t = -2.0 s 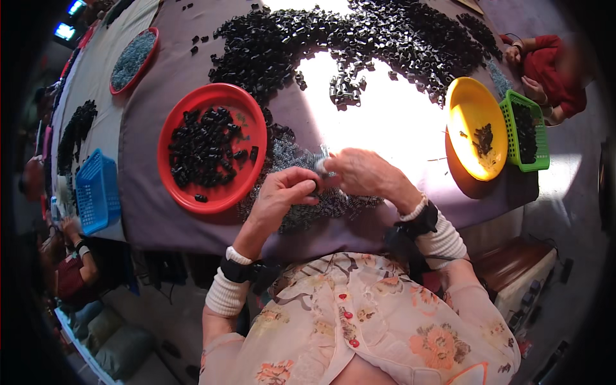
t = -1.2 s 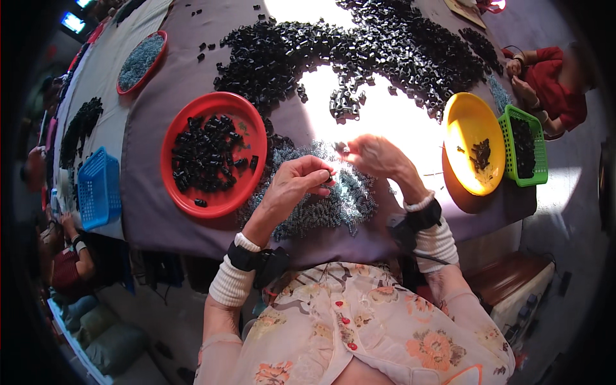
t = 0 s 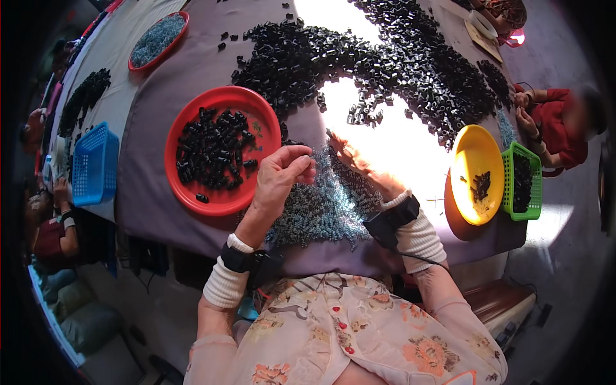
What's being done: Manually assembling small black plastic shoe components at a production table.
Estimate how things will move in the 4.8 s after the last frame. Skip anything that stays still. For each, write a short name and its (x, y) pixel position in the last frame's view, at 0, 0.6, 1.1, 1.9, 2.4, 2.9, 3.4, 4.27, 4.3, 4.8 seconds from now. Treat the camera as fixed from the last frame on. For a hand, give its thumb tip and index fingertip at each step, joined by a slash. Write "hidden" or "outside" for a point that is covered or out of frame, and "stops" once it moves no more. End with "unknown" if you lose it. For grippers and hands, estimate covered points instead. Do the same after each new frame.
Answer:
small black plastic clip half: (321, 166) (317, 152) (311, 150) (312, 155) (317, 153) (323, 170) (317, 170) (285, 153) (285, 153) (310, 146)
tiny metal spring: hidden (326, 152) (323, 152) (327, 154) (324, 150) (325, 169) (320, 169) hidden hidden hidden
left hand: (307, 157)/(310, 153) (321, 156)/(321, 148) (316, 151)/(315, 144) (318, 159)/(317, 150) (321, 159)/(319, 146) (326, 176)/(326, 163) (322, 175)/(323, 163) (288, 158)/(289, 147) (289, 158)/(289, 147) (312, 150)/(316, 141)
right hand: (352, 155)/(336, 140) (325, 155)/(332, 152) (327, 156)/(333, 149) (332, 155)/(337, 147) (332, 147)/(334, 142) (330, 168)/(337, 162) (325, 165)/(336, 161) (314, 150)/(314, 143) (314, 152)/(315, 144) (325, 154)/(327, 143)

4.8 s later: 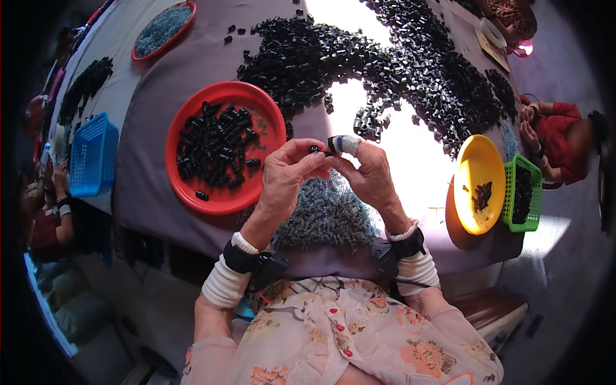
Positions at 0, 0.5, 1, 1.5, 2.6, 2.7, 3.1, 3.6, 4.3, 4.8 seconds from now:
small black plastic clip half: (314, 149) (325, 148) (327, 151) (327, 150) (324, 157) (324, 154) (328, 153) (331, 164) hidden hidden
small black plastic clip half: (328, 154) (342, 147) (336, 150) (334, 148) (330, 156) (330, 152) (331, 149) (334, 162) hidden hidden
left hand: (316, 154)/(320, 144) (327, 154)/(330, 142) (332, 155)/(333, 142) (328, 156)/(331, 142) (321, 162)/(327, 151) (322, 161)/(328, 151) (319, 154)/(330, 158) (320, 156)/(332, 165) (245, 137)/(257, 141) (336, 168)/(341, 151)
right hand: (329, 159)/(331, 147) (342, 153)/(348, 140) (337, 154)/(340, 143) (338, 155)/(344, 149) (345, 165)/(342, 162) (342, 167)/(342, 163) (329, 162)/(345, 158) (325, 171)/(342, 165) (404, 152)/(394, 141) (341, 172)/(345, 158)

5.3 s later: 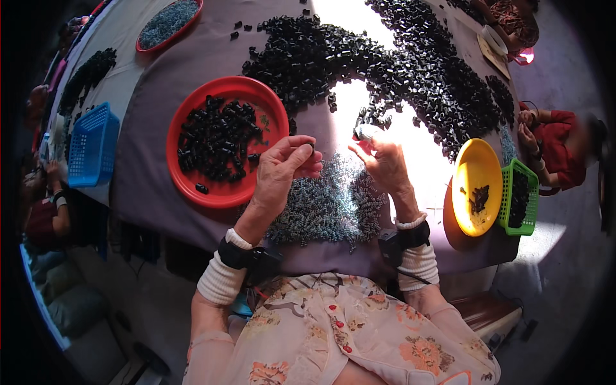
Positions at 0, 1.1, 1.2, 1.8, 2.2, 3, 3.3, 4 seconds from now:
small black plastic clip half: (312, 146) (311, 150) (311, 151) (314, 152) (313, 148) (324, 152) stops
tiny metal spring: hidden (326, 139) (326, 139) (327, 142) (328, 144) (332, 151) (331, 159) hidden
right hand: (352, 147)/(353, 138) (361, 150)/(345, 141) (365, 148)/(347, 138) (351, 148)/(338, 139) (337, 153)/(333, 144) (336, 153)/(337, 141) (337, 161)/(337, 150) (349, 136)/(347, 117)

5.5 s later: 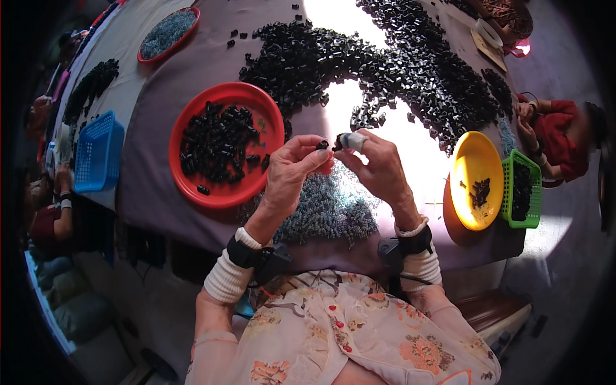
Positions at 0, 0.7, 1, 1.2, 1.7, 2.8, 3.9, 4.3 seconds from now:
small black plastic clip half: (322, 145) (326, 149) (327, 149) (325, 150) (326, 154) (322, 148) (328, 165) hidden
small black plastic clip half: (337, 147) (333, 148) (334, 147) (332, 147) (331, 152) (325, 144) (331, 162) hidden
left hand: (321, 152)/(323, 142) (328, 153)/(329, 142) (328, 154)/(329, 140) (325, 155)/(328, 142) (322, 160)/(328, 148) (321, 155)/(325, 149) (328, 164)/(337, 175) (235, 132)/(254, 138)
right hand: (340, 155)/(343, 148) (337, 154)/(342, 150) (340, 153)/(342, 149) (341, 155)/(342, 153) (346, 164)/(343, 159) (332, 159)/(339, 150) (328, 178)/(340, 167) (383, 154)/(372, 145)

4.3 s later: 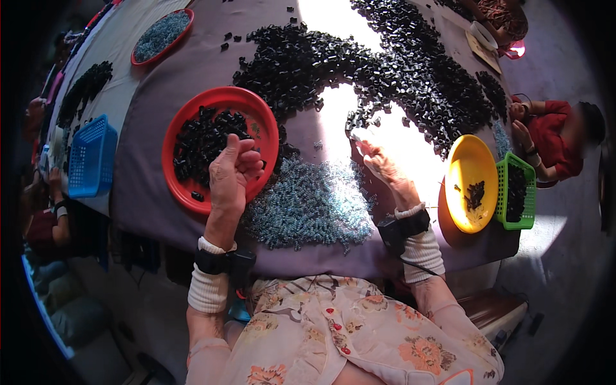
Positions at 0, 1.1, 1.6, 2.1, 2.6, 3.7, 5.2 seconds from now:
small black plastic clip half: hidden (313, 159) (303, 155) (309, 154) hidden (312, 150) (288, 167)
left hand: (229, 138)/(248, 144) (305, 160)/(312, 152) (292, 152)/(302, 148) (308, 155)/(312, 148) (313, 157)/(316, 155) (314, 154)/(315, 141) (292, 175)/(294, 165)
right hand: (377, 159)/(367, 150) (339, 156)/(333, 145) (345, 150)/(330, 139) (322, 160)/(318, 154) (329, 146)/(333, 145) (324, 159)/(325, 150) (322, 165)/(322, 155)

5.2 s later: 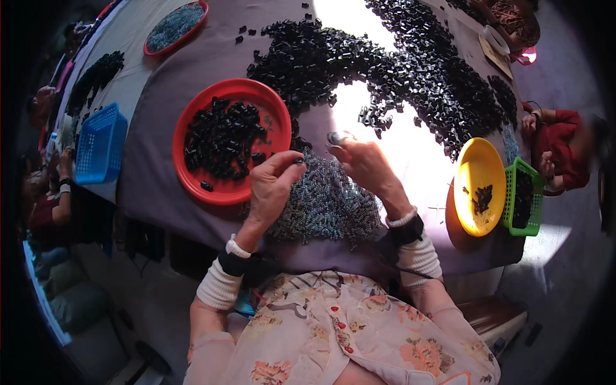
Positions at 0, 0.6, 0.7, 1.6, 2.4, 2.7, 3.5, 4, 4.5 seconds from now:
small black plastic clip half: (299, 161) (299, 163) (290, 164) (251, 155) (280, 159) (303, 155) (315, 146) (329, 141) (343, 145)
small black plastic clip half: hidden hidden hidden hidden hidden hidden (337, 147) (338, 143) (352, 143)
small bunch of black plastic pieces: (298, 141) (298, 141) (298, 141) (289, 143) (321, 127) stops
left hand: (304, 168)/(306, 159) (302, 170)/(302, 159) (292, 170)/(291, 158) (254, 158)/(253, 148) (284, 165)/(283, 155) (305, 161)/(307, 148) (318, 149)/(322, 145) (331, 146)/(332, 136) (342, 149)/(344, 139)
right hand: (333, 160)/(333, 151) (308, 136)/(303, 119) (307, 135)/(303, 117) (298, 145)/(293, 136) (345, 173)/(338, 165) (357, 165)/(354, 161) (337, 150)/(340, 143) (344, 148)/(344, 141) (353, 149)/(360, 139)

